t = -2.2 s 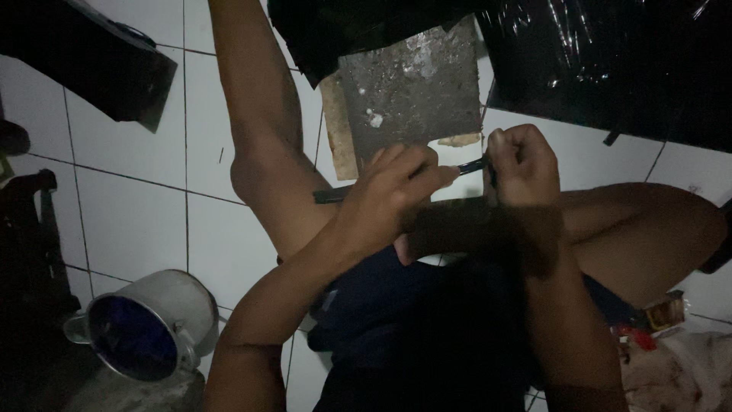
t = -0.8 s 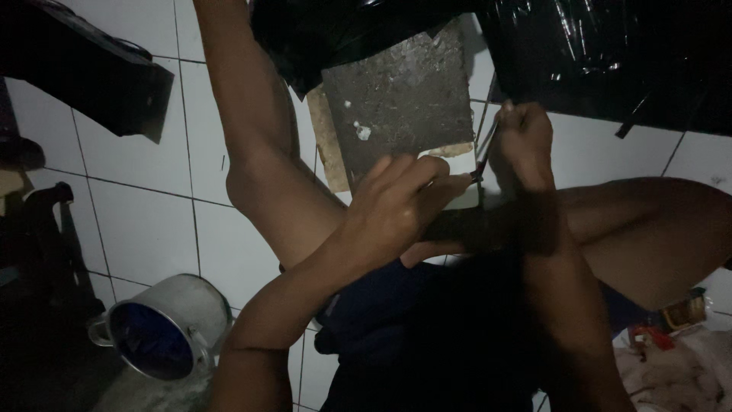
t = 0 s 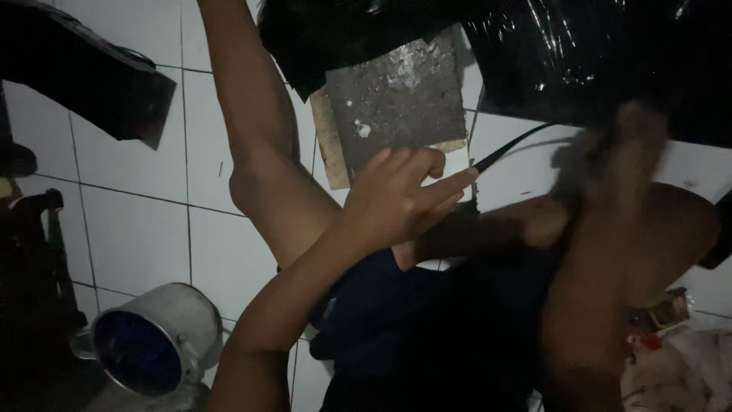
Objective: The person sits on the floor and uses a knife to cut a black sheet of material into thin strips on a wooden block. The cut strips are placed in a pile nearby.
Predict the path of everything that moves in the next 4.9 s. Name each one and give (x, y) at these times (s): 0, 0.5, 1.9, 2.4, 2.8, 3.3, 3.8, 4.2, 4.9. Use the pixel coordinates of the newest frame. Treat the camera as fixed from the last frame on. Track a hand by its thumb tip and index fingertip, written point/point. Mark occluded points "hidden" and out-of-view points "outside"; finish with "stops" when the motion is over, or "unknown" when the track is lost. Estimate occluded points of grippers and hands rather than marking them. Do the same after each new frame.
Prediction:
thin black strip: hidden hidden (425, 198) (389, 198) (389, 199) (388, 197) (387, 204) (406, 200) (466, 186)
left hand: (449, 196)/(473, 173) (445, 190)/(454, 172) (399, 193)/(407, 176) (426, 216)/(433, 181) (430, 202)/(438, 190) (423, 206)/(439, 193) (449, 218)/(455, 185) (424, 205)/(441, 189) (430, 212)/(444, 192)
right hand: (624, 107)/(607, 128) (691, 47)/(710, 40) (528, 164)/(530, 148) (458, 194)/(455, 175) (468, 199)/(457, 182) (486, 212)/(461, 187) (471, 164)/(468, 178) (484, 154)/(480, 168) (498, 135)/(498, 150)

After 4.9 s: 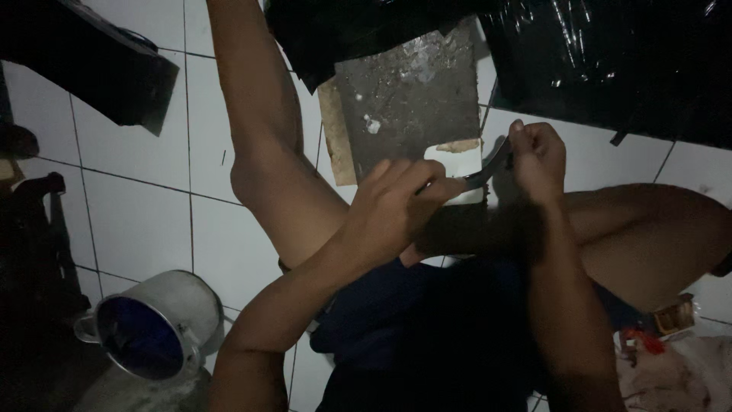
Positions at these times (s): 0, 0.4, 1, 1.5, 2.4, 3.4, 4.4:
thin black strip: (480, 176) (489, 170) (520, 149) (574, 230) (379, 177) (388, 187) (404, 193)
left hand: (444, 204)/(460, 183) (447, 206)/(465, 179) (459, 202)/(489, 171) (512, 193)/(536, 175) (453, 192)/(460, 159) (454, 189)/(470, 171) (434, 203)/(455, 181)
right hand: (516, 123)/(514, 140) (519, 118)/(517, 131) (577, 116)/(572, 122) (530, 261)/(542, 236) (476, 182)/(479, 158) (512, 176)/(502, 148) (501, 138)/(494, 159)

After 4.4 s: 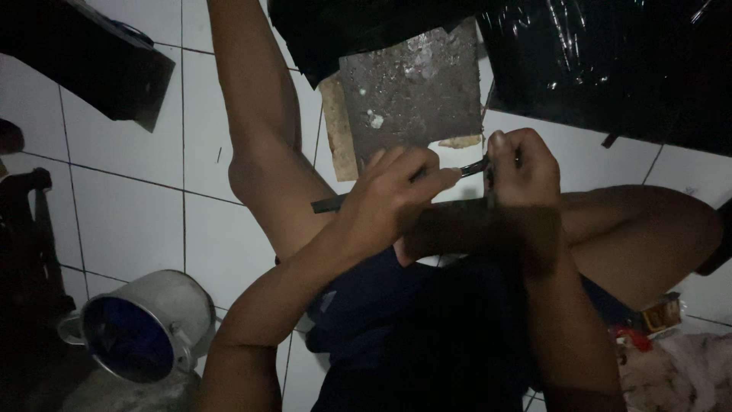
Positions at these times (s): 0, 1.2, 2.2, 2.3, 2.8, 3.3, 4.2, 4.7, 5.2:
thin black strip: (403, 188) (482, 166) (526, 139) (543, 132) hidden hidden hidden hidden hidden
thin black strip: hidden hidden hidden hidden hidden hidden hidden (432, 200) (402, 194)
left hand: (433, 198)/(454, 175) (439, 195)/(464, 177) (460, 199)/(484, 163) (459, 198)/(481, 155) (459, 196)/(469, 159) outside outside (409, 200)/(423, 181) (443, 202)/(452, 179)
right hand: (498, 135)/(491, 156) (508, 112)/(508, 126) (682, 97)/(682, 94) outside (630, 37)/(645, 21) (578, 120)/(583, 116) (537, 173)/(536, 168) (506, 188)/(510, 169) (474, 199)/(474, 173)

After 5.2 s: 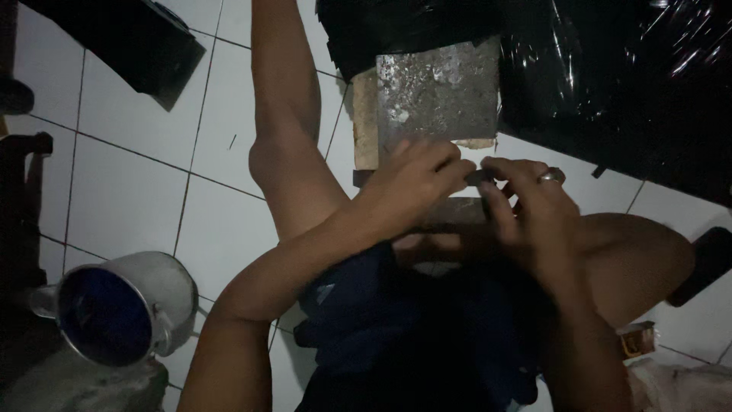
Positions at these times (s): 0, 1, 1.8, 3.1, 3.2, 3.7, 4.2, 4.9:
thin black strip: (421, 177) (419, 182) (434, 182) (489, 175) (491, 173) (515, 169) (595, 185) (396, 172)
left hand: (459, 187)/(470, 166) (453, 190)/(468, 184) (453, 182)/(474, 174) (458, 196)/(482, 176) (461, 197)/(484, 177) (478, 194)/(499, 173) (529, 184)/(539, 183) (421, 197)/(429, 162)
right hand: (487, 187)/(489, 164) (515, 199)/(499, 173) (512, 150)/(504, 166) (507, 146)/(500, 159) (508, 145)/(500, 159) (553, 148)/(544, 158) (699, 221)/(725, 223) (477, 190)/(475, 165)

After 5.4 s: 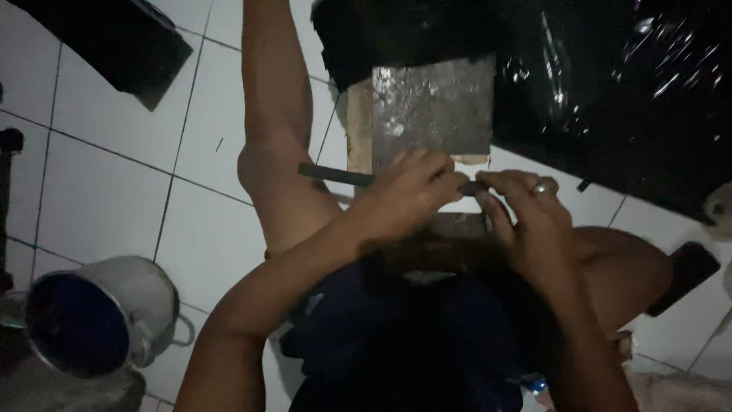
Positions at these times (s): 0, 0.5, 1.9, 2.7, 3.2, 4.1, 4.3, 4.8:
thin black strip: (383, 182) (387, 183) (417, 192) (481, 187) (484, 184) (490, 178) (491, 179) (503, 190)
left hand: (453, 201)/(462, 183) (454, 201)/(463, 194) (441, 209)/(468, 187) (451, 202)/(473, 186) (456, 205)/(476, 189) (460, 203)/(486, 189) (459, 207)/(482, 193) (471, 218)/(475, 205)
right hand: (484, 202)/(483, 178) (487, 226)/(486, 188) (509, 158)/(500, 174) (509, 148)/(501, 164) (506, 146)/(497, 160) (510, 152)/(506, 161) (511, 151)/(506, 166) (541, 166)/(529, 172)

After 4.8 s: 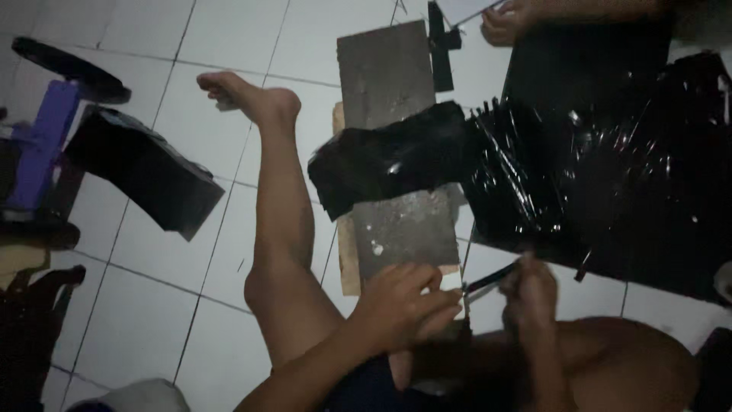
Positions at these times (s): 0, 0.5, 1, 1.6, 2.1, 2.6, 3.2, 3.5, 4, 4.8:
thin black strip: (489, 279) (544, 286) (556, 312) hidden hidden hidden hidden hidden hidden hidden
thin black strip: hidden hidden hidden hidden hidden hidden hidden hidden (392, 116) (402, 274)
left hand: (454, 309)/(456, 296) (462, 300)/(448, 283) (454, 307)/(453, 294) (433, 274)/(431, 239) (440, 274)/(442, 259) (431, 244)/(439, 229) (396, 153)/(389, 127) (382, 126)/(385, 109) (387, 126)/(388, 109) (374, 308)/(398, 278)
right hand: (527, 252)/(518, 259) (667, 309)/(672, 314) (706, 325)/(717, 327) (726, 280)/outside (553, 214)/(558, 208) (480, 292)/(481, 294) (469, 300)/(481, 309) (469, 300)/(480, 304) (463, 301)/(474, 305) (492, 271)/(490, 258)

